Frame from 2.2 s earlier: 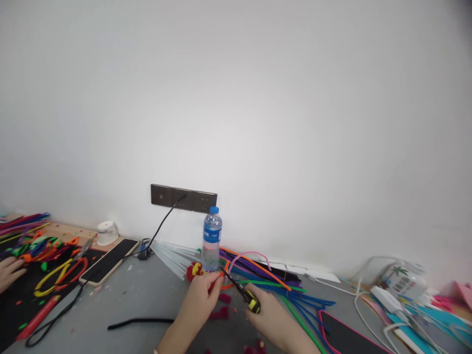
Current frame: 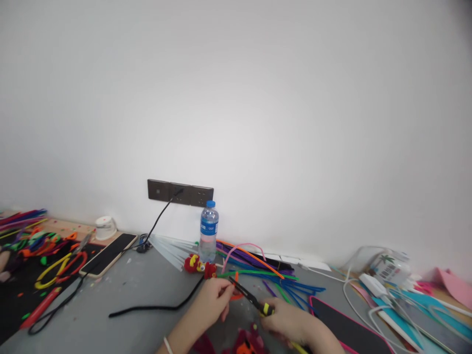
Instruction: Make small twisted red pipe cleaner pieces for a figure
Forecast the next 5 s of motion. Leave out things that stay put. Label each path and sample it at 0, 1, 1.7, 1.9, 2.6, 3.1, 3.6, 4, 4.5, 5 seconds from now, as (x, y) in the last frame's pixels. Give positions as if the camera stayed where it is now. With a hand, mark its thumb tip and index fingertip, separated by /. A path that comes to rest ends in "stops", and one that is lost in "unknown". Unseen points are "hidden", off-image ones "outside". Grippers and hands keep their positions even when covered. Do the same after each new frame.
black and yellow pliers: (265, 309) (281, 287) (261, 275) (261, 276) (307, 275) (303, 271) (292, 269) (272, 284) (257, 303) (262, 308)
long orange pipe cleaner: (225, 289) (221, 270) (236, 284) (239, 285) (267, 280) (266, 280) (262, 281) (255, 283) (269, 280) (269, 280)
small orange pipe cleaner piece: (237, 278) (235, 281) (235, 281) (235, 281) (235, 281) (234, 284) (237, 276) (225, 262) (225, 264) (227, 270)
left hand: (238, 284)/(233, 305) (220, 276)/(230, 268) (232, 288)/(237, 262) (233, 292)/(238, 264) (225, 281)/(233, 275) (228, 287)/(241, 283) (232, 278)/(242, 282) (225, 262)/(220, 264) (223, 266)/(221, 271) (227, 274)/(224, 281)
right hand: (267, 332)/(261, 325) (266, 287)/(263, 284) (247, 269)/(246, 264) (247, 269)/(246, 264) (294, 262)/(298, 260) (292, 257)/(295, 252) (279, 255)/(281, 251) (255, 279)/(255, 279) (245, 308)/(243, 303) (253, 319)/(247, 310)

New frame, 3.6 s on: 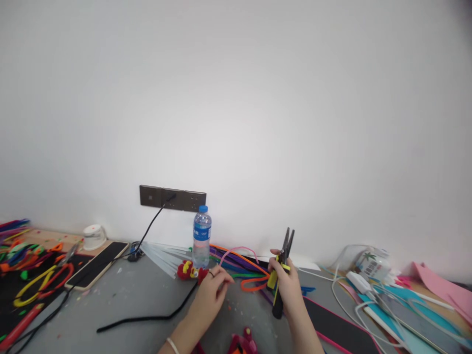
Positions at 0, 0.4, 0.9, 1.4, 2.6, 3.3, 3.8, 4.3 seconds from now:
black and yellow pliers: (282, 270) (263, 286) (249, 306) (254, 310) (263, 309) (259, 324) stops
small orange pipe cleaner piece: (230, 280) (218, 266) (218, 269) (220, 275) (226, 287) (224, 293) stops
left hand: (225, 283)/(234, 286) (218, 267)/(213, 268) (216, 271)/(214, 275) (219, 279)/(217, 285) (227, 289)/(226, 301) (219, 310)/(225, 288) (223, 307)/(225, 301) (223, 307)/(223, 301)
right hand: (270, 257)/(271, 253) (247, 282)/(247, 282) (237, 312)/(236, 307) (245, 322)/(239, 314) (263, 323)/(261, 325) (258, 343)/(255, 340) (260, 349)/(254, 343) (257, 346)/(252, 341)

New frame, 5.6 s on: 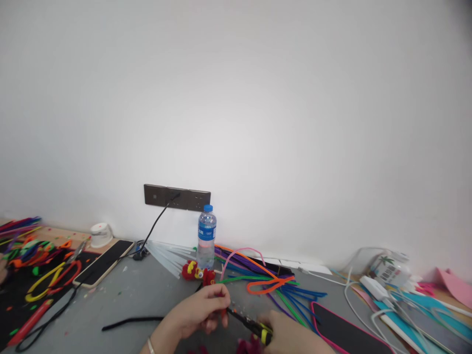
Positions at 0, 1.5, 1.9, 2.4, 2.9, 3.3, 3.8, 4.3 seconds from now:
small orange pipe cleaner piece: (228, 308) (230, 294) (225, 292) (228, 295) (226, 296) (225, 296) (228, 294) (231, 295)
left hand: (234, 297)/(225, 304) (229, 285)/(232, 298) (232, 299)/(237, 295) (233, 301)/(239, 297) (234, 309)/(238, 298) (231, 309)/(236, 302) (235, 302)/(233, 296) (233, 302)/(231, 297)

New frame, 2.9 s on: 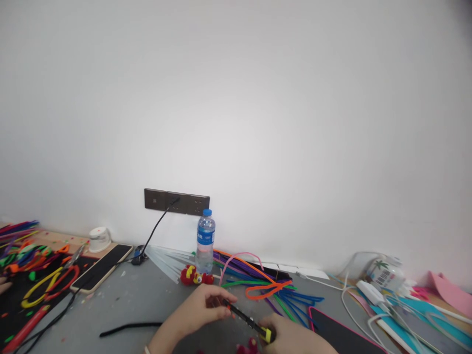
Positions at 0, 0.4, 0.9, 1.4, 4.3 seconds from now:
left hand: (233, 314)/(236, 303) (229, 314)/(234, 307) (233, 307)/(232, 301) (232, 307)/(230, 303) (226, 298)/(217, 303)

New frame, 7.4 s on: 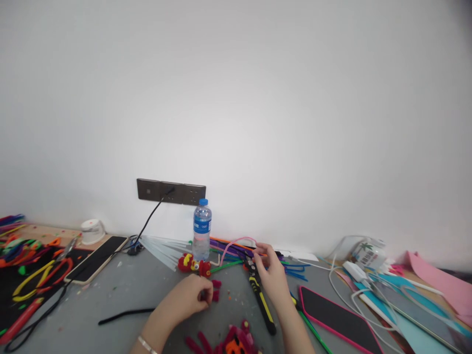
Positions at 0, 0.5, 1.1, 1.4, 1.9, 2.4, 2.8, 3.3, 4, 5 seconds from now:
small orange pipe cleaner piece: hidden (215, 278) (214, 275) (214, 278) (218, 277) (230, 282) (225, 285) stops
red and yellow pipe cleaner figure: (193, 265) (193, 265) (193, 265) (193, 265) (193, 265) (193, 265) (193, 265) (191, 267) (179, 245) (189, 254)
left hand: (203, 305)/(210, 309) (214, 285)/(213, 282) (217, 271)/(210, 273) (218, 275)/(209, 272) (218, 272)/(212, 269) (208, 261)/(205, 265) (198, 270)/(203, 267) (184, 269)/(195, 255) (184, 250)/(178, 249) (192, 259)/(192, 250)
right hand: (255, 252)/(256, 247) (227, 272)/(221, 267) (215, 276)/(214, 275) (216, 278)/(214, 278) (220, 275)/(220, 281) (235, 282)/(228, 282) (234, 270)/(230, 275) stops

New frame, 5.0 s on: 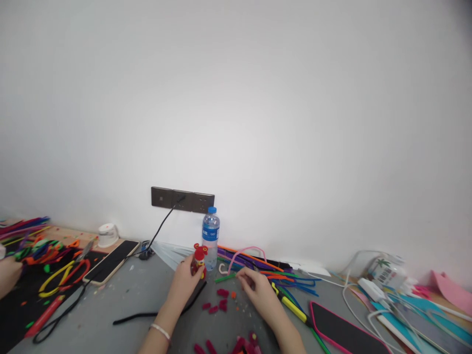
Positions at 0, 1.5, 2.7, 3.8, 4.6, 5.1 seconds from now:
red and yellow pipe cleaner figure: (199, 261) (202, 262) (202, 262) (202, 262) (202, 262) (214, 273)
left hand: (201, 266)/(200, 257) (219, 294)/(232, 288) (221, 290)/(230, 273) (209, 290)/(220, 295) (215, 296)/(225, 292) (201, 279)/(211, 263)
right hand: (240, 278)/(237, 283) (241, 296)/(231, 294) (232, 289)/(226, 284) (237, 285)/(231, 285) stops

